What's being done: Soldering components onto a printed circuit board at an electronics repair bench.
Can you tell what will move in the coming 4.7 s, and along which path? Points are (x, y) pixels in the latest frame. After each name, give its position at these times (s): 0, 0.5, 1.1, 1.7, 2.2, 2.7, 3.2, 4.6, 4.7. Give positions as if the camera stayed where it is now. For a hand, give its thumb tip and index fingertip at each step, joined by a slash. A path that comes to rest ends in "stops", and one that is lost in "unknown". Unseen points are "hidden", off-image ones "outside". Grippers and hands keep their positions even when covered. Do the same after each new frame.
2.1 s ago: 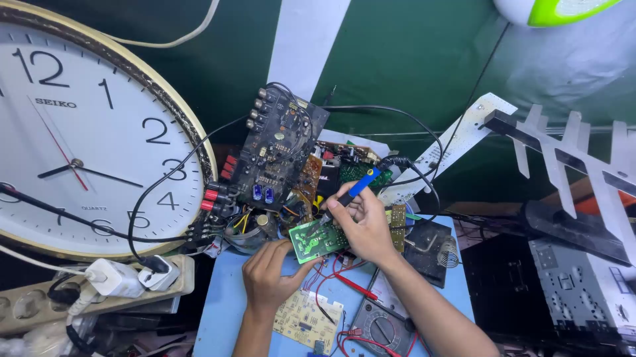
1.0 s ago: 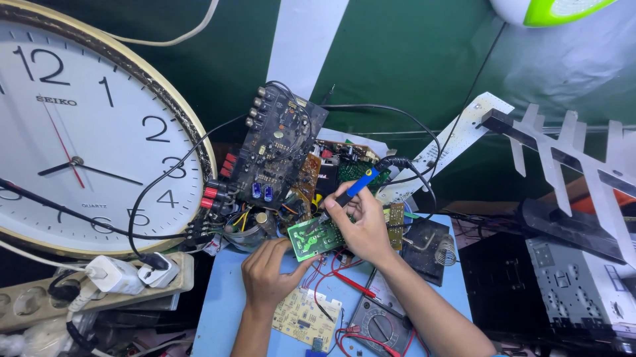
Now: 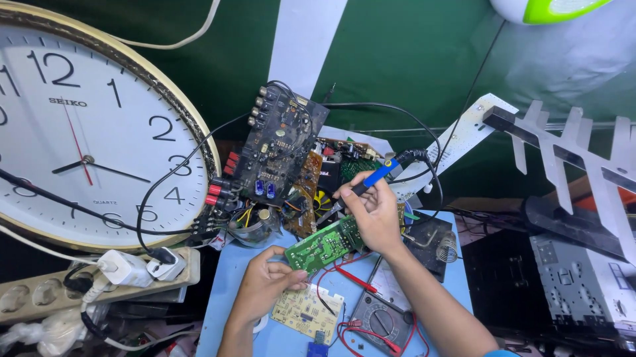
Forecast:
blue-handled soldering iron: (362, 186) (350, 192) (341, 203) (337, 204) (341, 205) (333, 217) (342, 228) (338, 224) (335, 223)
small green rectangular circuit board: (323, 247) (327, 256) (326, 256) (322, 261) stops
small white spool of solder wire: (260, 323) (260, 323) (260, 323) (252, 310) (280, 248) (275, 256) (296, 235) (282, 251) (275, 249)
left hand: (303, 273)/(291, 252) (306, 266)/(301, 268) (310, 267)/(302, 258) (260, 320)/(254, 307) (295, 258)/(279, 240) (289, 267)/(277, 239) (302, 235)/(301, 216) (293, 258)/(281, 236) (285, 254)/(273, 234)
right hand: (344, 189)/(348, 186) (334, 198)/(337, 192) (324, 210)/(329, 206) (321, 213)/(326, 211) (325, 214)/(330, 211) (316, 231)/(319, 228) (314, 247)/(313, 239) (319, 248)/(321, 237) (317, 245)/(318, 233)

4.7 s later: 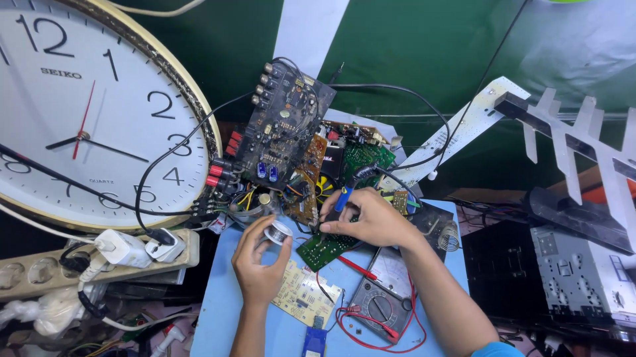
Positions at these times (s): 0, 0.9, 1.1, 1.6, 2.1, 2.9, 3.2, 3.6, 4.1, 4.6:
blue-handled soldering iron: (339, 207) (327, 205) (327, 206) (328, 210) (330, 209) (326, 214) stops
left hand: (287, 238)/(275, 218) (283, 240)/(267, 227) (281, 240)/(267, 227) (283, 240)/(268, 228) (281, 240)/(267, 227) (286, 241)/(272, 227) stops

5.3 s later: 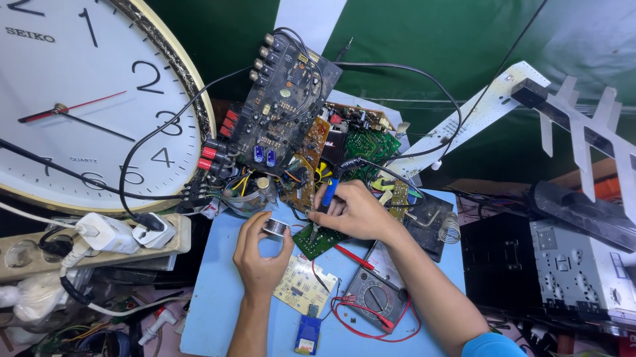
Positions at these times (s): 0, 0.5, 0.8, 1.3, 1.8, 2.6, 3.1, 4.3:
blue-handled soldering iron: (326, 202) (326, 203) (324, 205) (325, 205) (325, 203) (334, 198) (343, 190) (342, 188)
small white spool of solder wire: (275, 228) (275, 227) (275, 228) (274, 227) (273, 227) (269, 227) (260, 231) (256, 230)
left hand: (285, 229)/(270, 213) (285, 229)/(270, 213) (285, 229)/(270, 213) (284, 229)/(269, 213) (284, 229)/(268, 212) (281, 228)/(264, 213) (270, 230)/(253, 219) (266, 228)/(250, 219)
right hand: (308, 217)/(317, 215) (307, 217)/(316, 215) (307, 218)/(314, 216) (306, 218)/(315, 215) (306, 218)/(315, 216) (314, 211)/(321, 209) (323, 200)/(330, 198) (322, 199)/(329, 197)

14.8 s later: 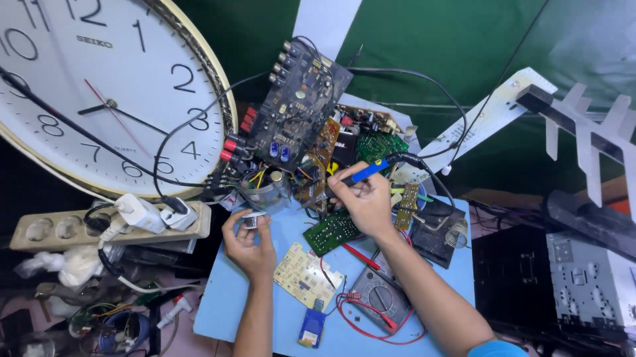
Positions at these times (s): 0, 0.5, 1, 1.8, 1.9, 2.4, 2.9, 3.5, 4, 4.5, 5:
blue-handled soldering iron: (352, 179) (350, 182) (353, 185) (362, 179) (360, 178) (364, 181) (360, 179) (363, 180) (362, 192) (362, 187) (371, 183)
small white spool of solder wire: (253, 220) (250, 221) (248, 220) (244, 217) (242, 217) (242, 216) (245, 214) (260, 225) (281, 227) (284, 222) (306, 215)
left hand: (261, 218)/(246, 215) (258, 218)/(244, 215) (254, 218)/(240, 216) (251, 215)/(239, 213) (251, 215)/(238, 213) (248, 214)/(236, 211) (250, 212)/(242, 208) (267, 223)/(255, 215) (290, 227)/(279, 214) (292, 224)/(284, 210) (309, 216)/(305, 200)
right hand: (331, 179)/(338, 180) (330, 182)/(337, 182) (329, 184)/(338, 184) (340, 176)/(347, 178) (339, 177)/(346, 179) (341, 179)/(347, 182) (338, 178)/(345, 179) (341, 181)/(350, 183) (344, 194)/(349, 189) (348, 188)/(348, 188) (353, 186)/(357, 185)

